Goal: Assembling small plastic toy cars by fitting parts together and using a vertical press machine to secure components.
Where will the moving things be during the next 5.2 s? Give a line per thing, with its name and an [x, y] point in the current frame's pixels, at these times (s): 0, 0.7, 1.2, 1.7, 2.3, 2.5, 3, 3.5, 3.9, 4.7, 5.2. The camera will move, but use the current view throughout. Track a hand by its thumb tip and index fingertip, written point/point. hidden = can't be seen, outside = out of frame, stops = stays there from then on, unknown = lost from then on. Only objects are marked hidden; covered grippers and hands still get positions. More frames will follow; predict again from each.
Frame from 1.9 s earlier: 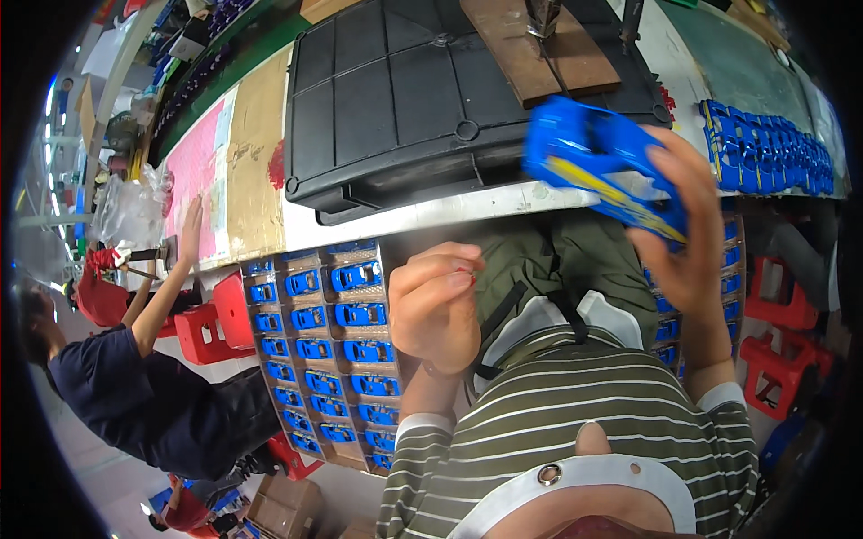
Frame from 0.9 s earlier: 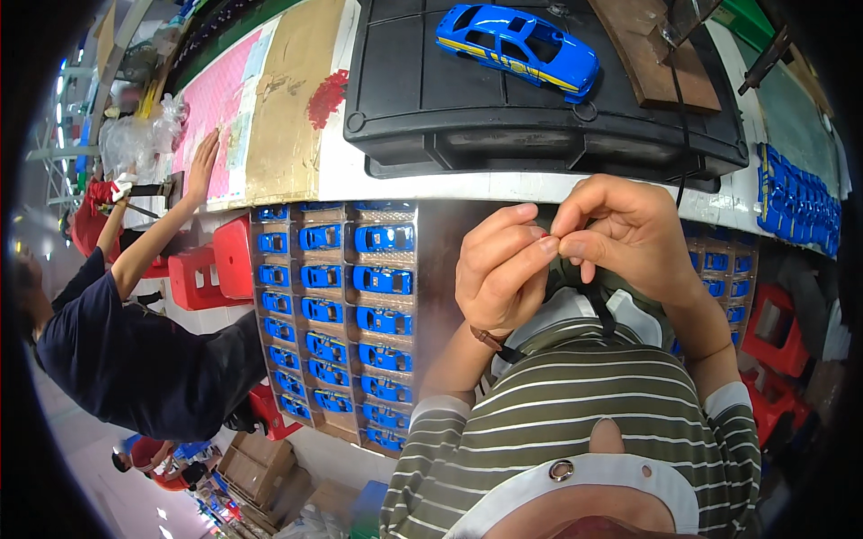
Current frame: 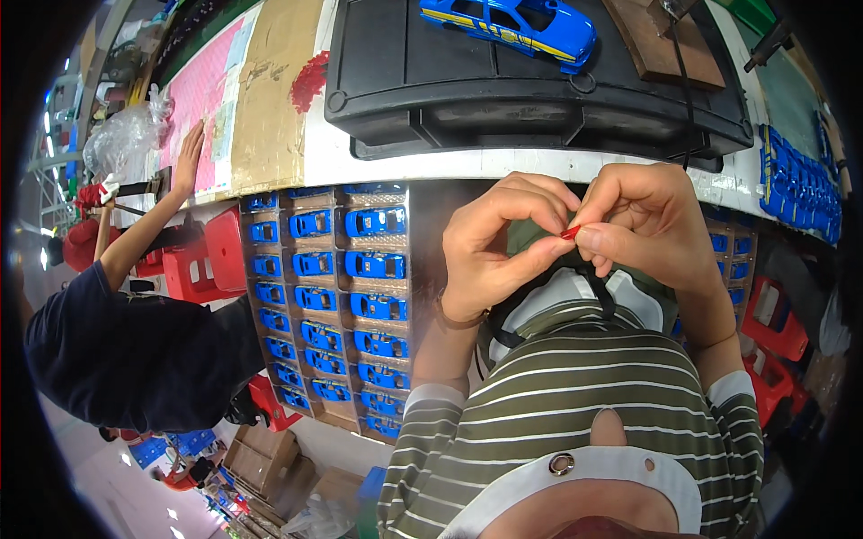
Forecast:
blue toy car body shell: [510, 20] [510, 20] [470, 0] [589, 241] [625, 249] [634, 246] [643, 248] [638, 241] [643, 246] [641, 261] [656, 265]
small red plastic taillight: [570, 233] [538, 201] [405, 151] [554, 219] hidden hidden hidden hidden hidden hidden hidden
left hand: [568, 241]/[557, 221] [529, 212]/[523, 195] [401, 166]/[390, 147] [530, 221]/[533, 206] [578, 242]/[608, 224] [582, 239]/[617, 223] [598, 229]/[609, 215] [600, 224]/[598, 211] [624, 238]/[634, 212] [631, 243]/[639, 227] [647, 287]/[655, 249]
right hand: [581, 234]/[590, 232] [546, 212]/[547, 205] [477, 43]/outside [634, 283]/[567, 186] [686, 275]/[584, 203] [693, 273]/[594, 206] [680, 286]/[624, 196] [645, 293]/[636, 194] [660, 291]/[631, 197] [679, 296]/[621, 212] [692, 291]/[612, 225]

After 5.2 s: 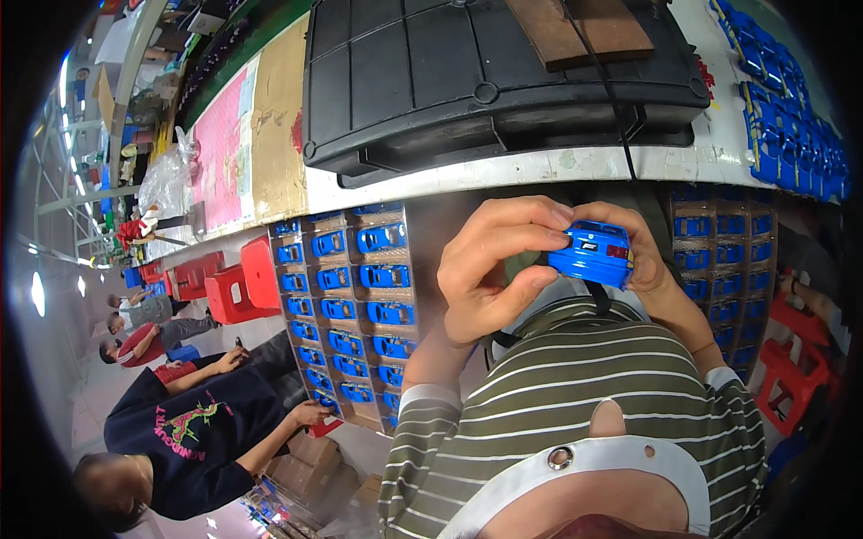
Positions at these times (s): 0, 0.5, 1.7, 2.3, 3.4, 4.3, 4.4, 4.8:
blue toy car body shell: [591, 253] [605, 256] [712, 95] [718, 77] [721, 97] [727, 87] stops
left hand: [563, 275]/[562, 238] [592, 287]/[585, 236] [628, 51]/[660, 59] [626, 39]/[653, 42] [629, 32]/[652, 34] [623, 26]/[657, 23] stops
right hand: [639, 277]/[557, 219] [647, 272]/[567, 222] [697, 114]/[742, 29] unknown

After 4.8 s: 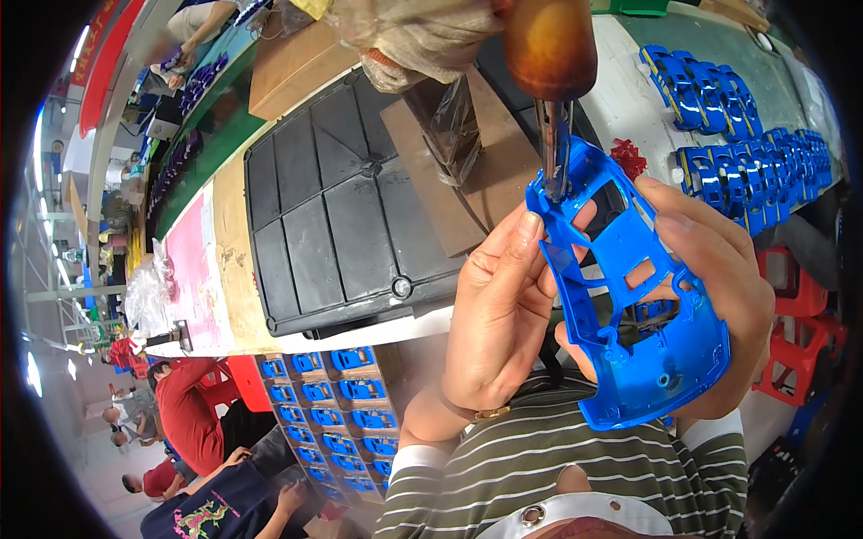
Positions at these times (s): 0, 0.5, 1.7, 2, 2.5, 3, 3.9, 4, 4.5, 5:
blue toy car body shell: [628, 280] [629, 280] [622, 271] [617, 276] [622, 283] [630, 285] [619, 264] [615, 260] [631, 266] [582, 392]
left hand: [510, 228]/[560, 186] [507, 224]/[562, 186] [535, 215]/[568, 189] [525, 220]/[561, 193] [523, 225]/[561, 190] [524, 224]/[558, 188] [511, 209]/[550, 175] [512, 207]/[549, 174] [539, 225]/[578, 204] [497, 378]/[538, 370]
right hand: [590, 335]/[649, 230] [585, 340]/[656, 224] [594, 302]/[652, 225] [594, 293]/[648, 224] [587, 306]/[653, 226] [568, 342]/[664, 217] [579, 303]/[637, 193] [581, 296]/[631, 191] [592, 314]/[666, 234] [594, 451]/[595, 426]

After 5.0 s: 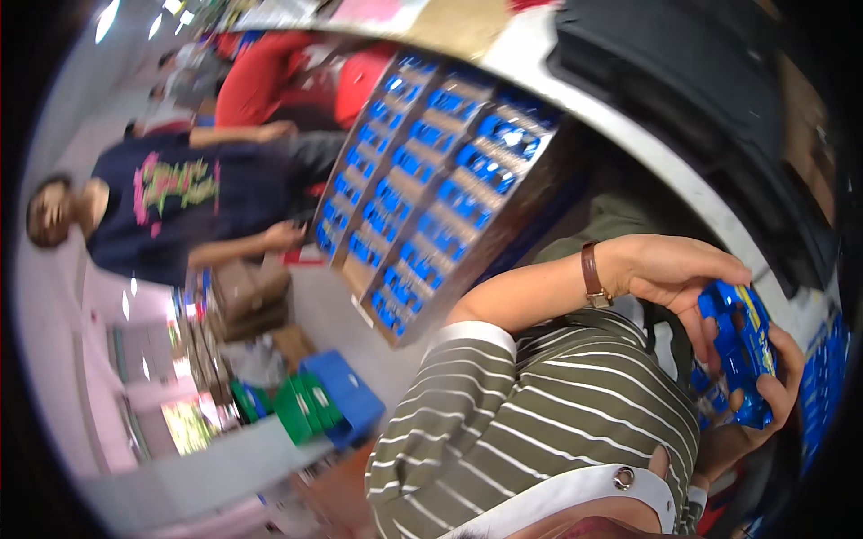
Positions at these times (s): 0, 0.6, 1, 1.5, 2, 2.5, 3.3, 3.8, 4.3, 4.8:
blue toy car body shell: [739, 350] [338, 273] [347, 271] [356, 271] stops
blue toy car body shell: hidden [410, 67] [410, 67] [410, 67] [404, 78] [399, 88] [672, 234] [656, 208] [653, 199] [676, 243]
left hand: [742, 268]/[747, 297] [359, 273]/[340, 275] [366, 276]/[344, 274] [384, 96]/[385, 83] [419, 66]/[423, 53] [379, 101]/[378, 72] [660, 194]/[686, 228] [643, 182]/[674, 197] [628, 186]/[679, 181] [669, 207]/[709, 218]
right hand: [735, 405]/[763, 379] [641, 301]/[633, 238] [635, 290]/[632, 240] [656, 285]/[659, 242] [686, 339]/[707, 311] [823, 322]/[829, 317] unknown

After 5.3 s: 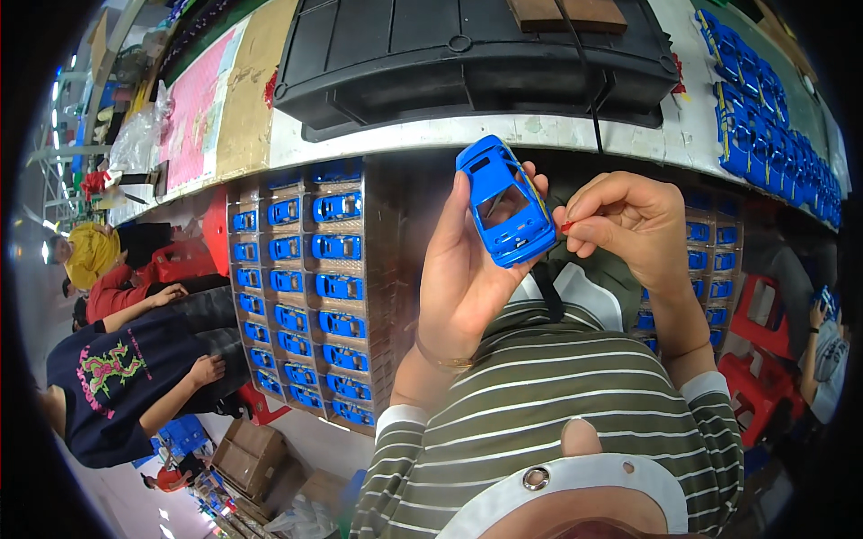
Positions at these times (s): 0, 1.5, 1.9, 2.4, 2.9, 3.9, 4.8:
blue toy car body shell: [506, 202] [532, 221] [527, 249] [491, 275] [497, 291] [495, 214] [480, 215]
small red plastic taillight: [565, 228] [595, 132] hidden hidden hidden hidden [524, 266]
left hand: [455, 175]/[509, 162] [550, 269]/[515, 210] [550, 264]/[510, 217] [473, 203]/[460, 190] [486, 217]/[469, 206] [502, 261]/[507, 208] [436, 191]/[500, 191]
right hand: [573, 225]/[568, 210] [601, 138]/[580, 141] [550, 159]/[548, 165] [491, 171]/[485, 171] [501, 187]/[493, 186] [566, 136]/[560, 128] [525, 272]/[534, 258]

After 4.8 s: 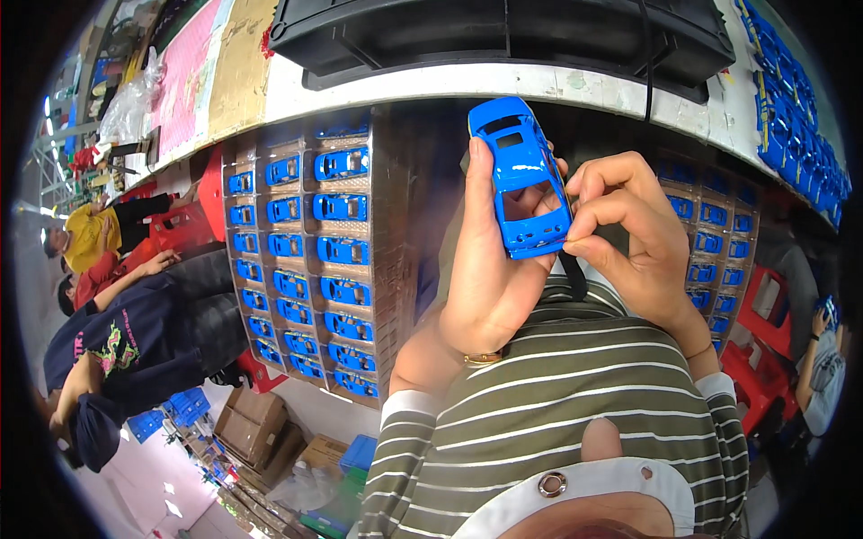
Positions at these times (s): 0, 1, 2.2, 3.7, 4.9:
blue toy car body shell: [520, 177] [517, 194] [636, 212] [745, 108] [758, 38]
small red plastic taillight: [566, 240] hidden [660, 227] hidden hidden
left hand: [458, 144]/[536, 147] [471, 157]/[542, 165] [589, 279]/[547, 155] [669, 19]/[680, 26] outside
right hand: [566, 246]/[580, 231] [585, 200]/[580, 171] [686, 188]/[628, 161] [751, 202]/[810, 120] unknown

